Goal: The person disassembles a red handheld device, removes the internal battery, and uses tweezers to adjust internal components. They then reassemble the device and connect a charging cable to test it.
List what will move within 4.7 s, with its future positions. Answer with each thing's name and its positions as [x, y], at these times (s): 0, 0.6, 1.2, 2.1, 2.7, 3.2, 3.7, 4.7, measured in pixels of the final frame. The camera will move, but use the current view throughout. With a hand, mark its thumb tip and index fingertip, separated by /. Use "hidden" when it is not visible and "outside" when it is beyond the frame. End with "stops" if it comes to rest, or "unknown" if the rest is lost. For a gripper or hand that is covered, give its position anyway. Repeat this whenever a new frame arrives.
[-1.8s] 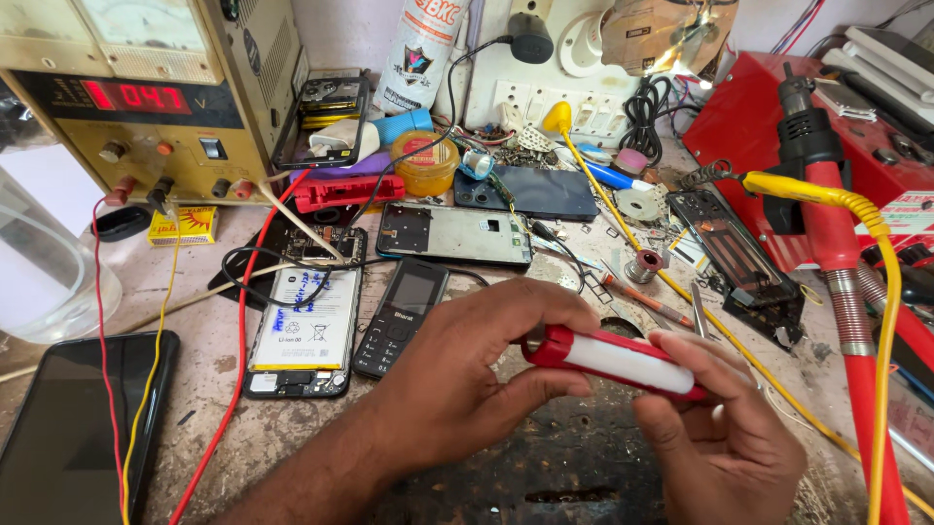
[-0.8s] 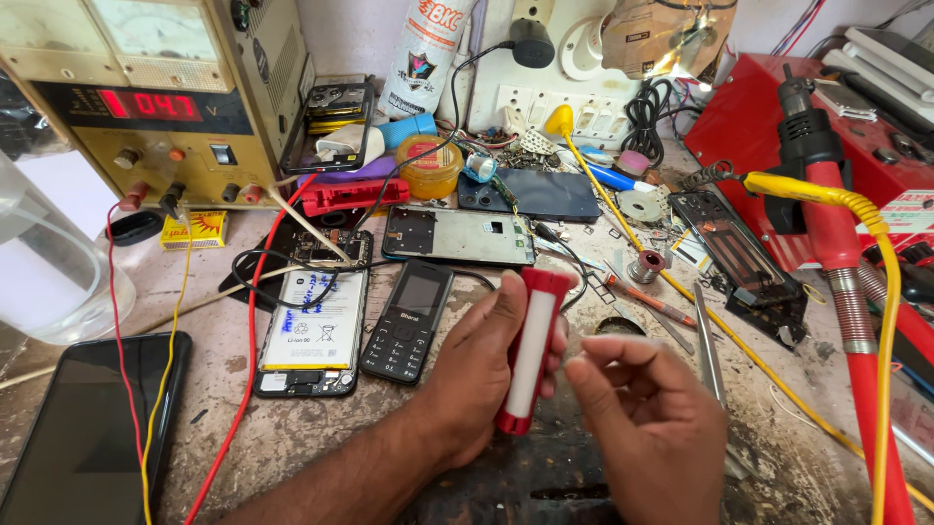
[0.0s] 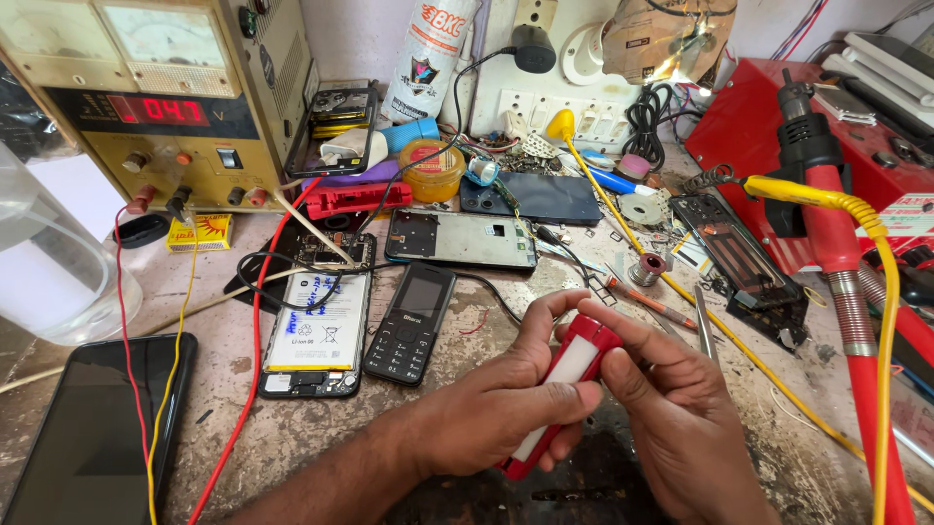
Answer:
red flashlight with white side panel: [559, 394] [581, 362] [573, 370] [579, 363] [595, 359] [609, 366] [637, 378] [633, 392]
left hand: [592, 392]/[574, 294] [571, 359]/[584, 319] [557, 364]/[570, 334] [555, 385]/[572, 336] [566, 388]/[579, 328] [633, 428]/[614, 334] [648, 405]/[653, 368] [647, 421]/[650, 381]
right hand: [611, 360]/[585, 314] [616, 340]/[612, 299] [604, 357]/[613, 313] [609, 353]/[618, 307] [616, 357]/[625, 298] [668, 354]/[646, 297] [694, 393]/[665, 337] [670, 416]/[663, 360]

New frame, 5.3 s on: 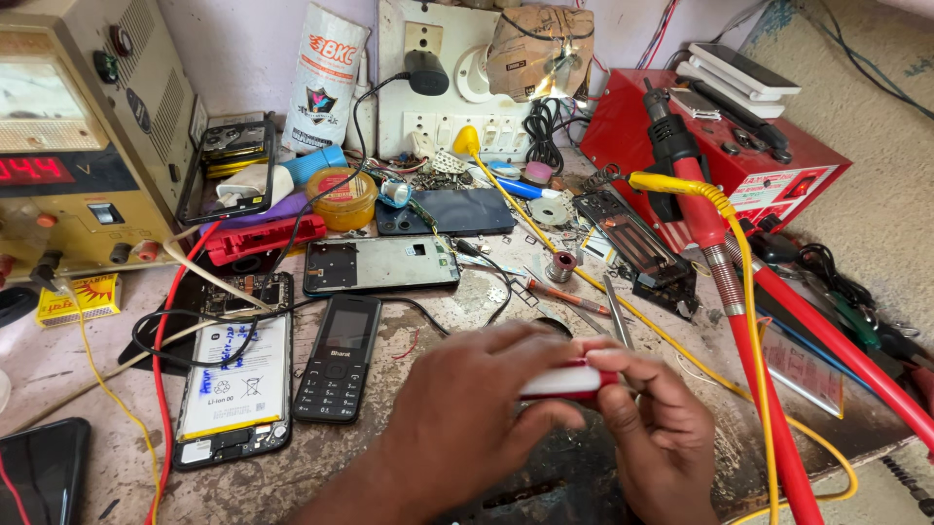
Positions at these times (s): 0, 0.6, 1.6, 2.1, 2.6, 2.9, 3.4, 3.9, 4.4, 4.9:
red flashlight with white side panel: [562, 379] [572, 362] [541, 347] [565, 381] [564, 378] [583, 368] [540, 338] [539, 336] [535, 317] [490, 278]
left hand: [582, 422]/[575, 351] [561, 389]/[561, 338] [556, 388]/[554, 329] [552, 403]/[569, 307] [542, 394]/[560, 296] [578, 397]/[568, 351] [551, 363]/[516, 278] [555, 363]/[552, 333] [557, 333]/[561, 313] [518, 292]/[515, 277]
right hand: [609, 392]/[600, 359] [636, 376]/[612, 343] [563, 378]/[562, 340] [568, 405]/[563, 346] [547, 397]/[562, 344] [628, 364]/[613, 331] [575, 385]/[559, 355] [558, 376]/[537, 365] [549, 364]/[534, 349] [643, 322]/[647, 318]

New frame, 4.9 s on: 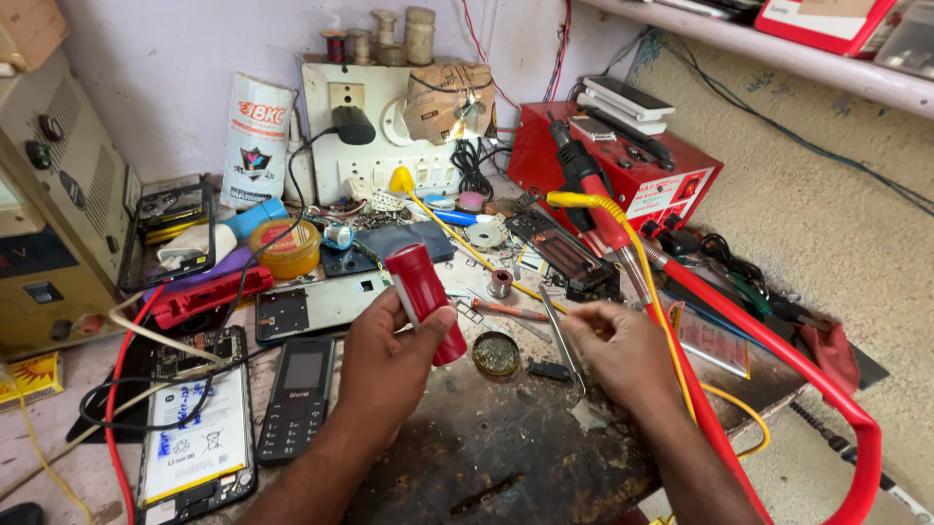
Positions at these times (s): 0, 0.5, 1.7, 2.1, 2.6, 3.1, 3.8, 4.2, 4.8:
red flashlight with white side panel: [425, 302] [378, 287] [388, 286] [407, 303] [384, 281] [385, 282] [391, 300] [429, 326] [388, 321]
thin copper-colored screwdriver: [508, 309] [508, 309] [571, 263] [530, 231] [517, 240] [561, 264] [541, 266] [531, 270] [472, 267]
metal tweezers: [562, 338] [564, 305] hidden [551, 318] stops
left hand: [449, 311]/[447, 298] [398, 287]/[393, 283] [408, 295]/[402, 277] [425, 303]/[415, 286] [404, 278]/[390, 266] [404, 281]/[393, 274] [406, 296]/[404, 287] [444, 330]/[441, 302] [408, 306]/[408, 313]
right hand: [567, 322]/[571, 319] [553, 310]/[556, 297] [563, 279]/[558, 266] [512, 241]/[518, 246] [515, 263]/[513, 259] [555, 285]/[563, 285] [540, 284]/[541, 277] [545, 281]/[544, 279] [455, 291]/[453, 288]

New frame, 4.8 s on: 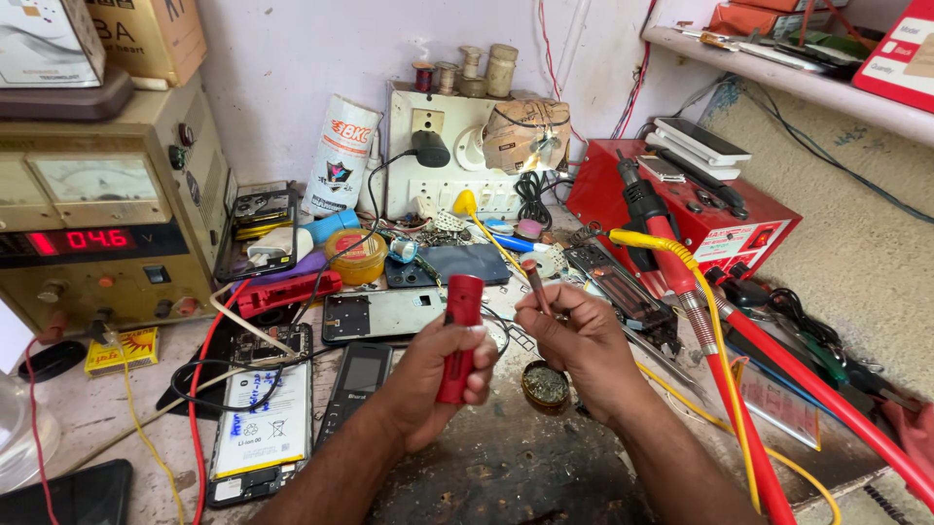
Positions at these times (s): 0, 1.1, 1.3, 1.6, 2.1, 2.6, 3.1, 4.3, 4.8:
red flashlight with white side panel: [460, 338] [480, 338] stops
thin copper-colored screwdriver: [540, 295] [531, 376] [525, 375] [523, 376] [587, 354] [541, 378] [542, 379] [546, 371] [556, 361]
left hand: [482, 327]/[478, 333] [492, 327]/[495, 326] [494, 326]/[494, 334] [495, 328]/[495, 337] [497, 335]/[498, 325] [498, 332]/[499, 330] [499, 332]/[500, 331] [498, 332]/[496, 338] [499, 330]/[497, 338]
right hand: [525, 317]/[523, 314] [514, 387]/[513, 380] [511, 388]/[507, 377] [509, 392]/[502, 378] [574, 368]/[583, 356] [535, 392]/[578, 364] [532, 393]/[577, 363] [522, 381]/[574, 345] [521, 380]/[579, 340]

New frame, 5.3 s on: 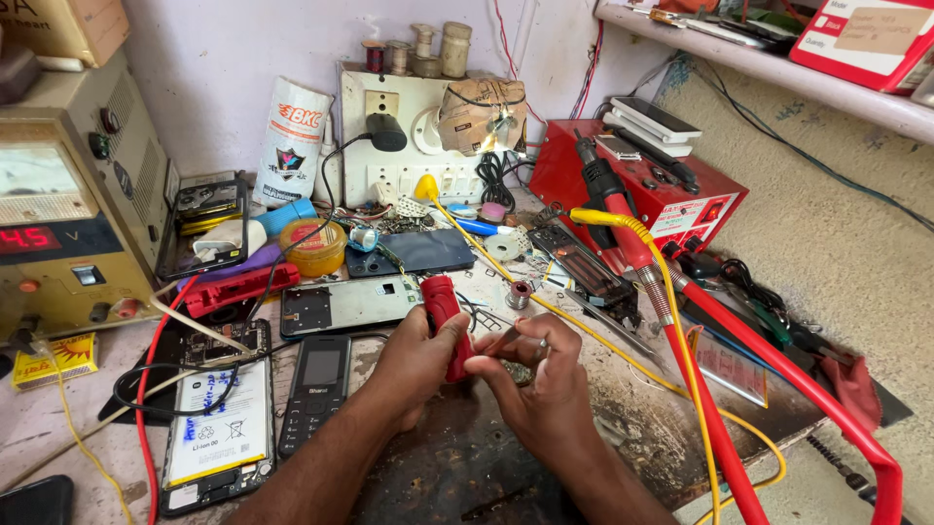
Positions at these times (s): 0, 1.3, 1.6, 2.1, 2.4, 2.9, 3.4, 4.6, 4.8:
red flashlight with white side panel: [448, 327] [442, 322] [440, 326] [440, 324] [440, 331] [430, 322] [318, 268] [339, 264] [364, 273]
thin copper-colored screwdriver: [504, 341] [491, 348] [491, 335] [558, 247] [529, 275] [532, 247] [507, 240] [498, 239] [490, 228]
left hand: [461, 316]/[458, 324] [459, 309]/[454, 317] [457, 312]/[456, 320] [438, 297]/[447, 313] [438, 294]/[444, 313] [430, 300]/[422, 297] [304, 245]/[301, 242] [331, 239]/[332, 233] [361, 250]/[358, 243]
right hand: [476, 367]/[525, 332] [468, 365]/[507, 335] [468, 358]/[508, 313] [546, 266]/[539, 249] [510, 288]/[519, 277] [516, 257]/[517, 247] [505, 253]/[512, 244] [500, 256]/[488, 248] [496, 249]/[481, 238]

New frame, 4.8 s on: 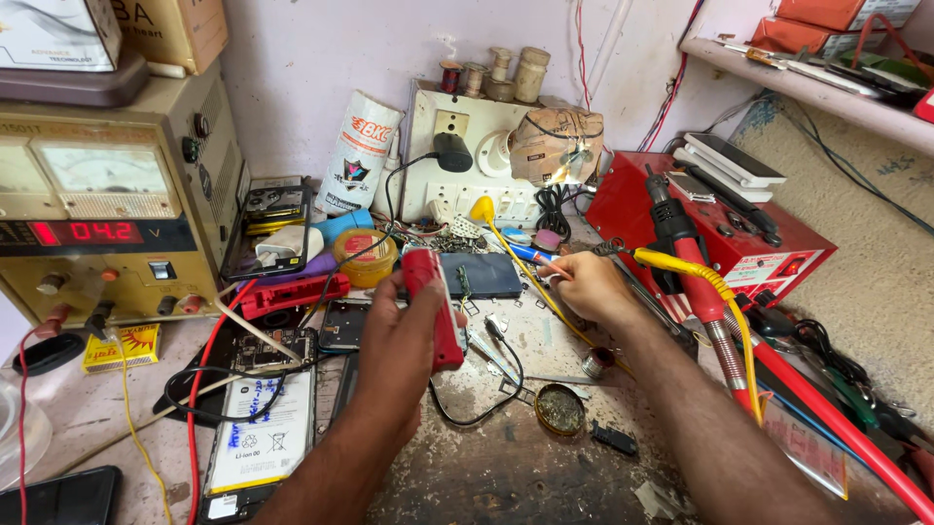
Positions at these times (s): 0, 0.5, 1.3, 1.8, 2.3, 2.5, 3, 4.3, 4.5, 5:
red flashlight with white side panel: [432, 308] [490, 361] [512, 382] [520, 383] [519, 386] [519, 389] [517, 399] stops
thin copper-colored screwdriver: [555, 268] [547, 277] [549, 280] [572, 311] [554, 340] [565, 341] [545, 350] [594, 334] [590, 335] [565, 343]
left hand: [434, 285]/[429, 275] [504, 339]/[494, 327] [530, 368]/[505, 342] [532, 372]/[514, 340] [531, 375]/[525, 353] [532, 377]/[529, 356] [534, 388]/[535, 367] [533, 392]/[526, 366] [533, 391]/[527, 366] [525, 384]/[517, 369]
right hand: [558, 290]/[544, 277] [548, 293]/[545, 284] [557, 292]/[551, 285] [558, 331]/[553, 334] [537, 348]/[535, 337] [541, 346]/[536, 333] [532, 357]/[523, 340] [588, 349]/[648, 310] [580, 350]/[634, 313] [578, 348]/[609, 319]

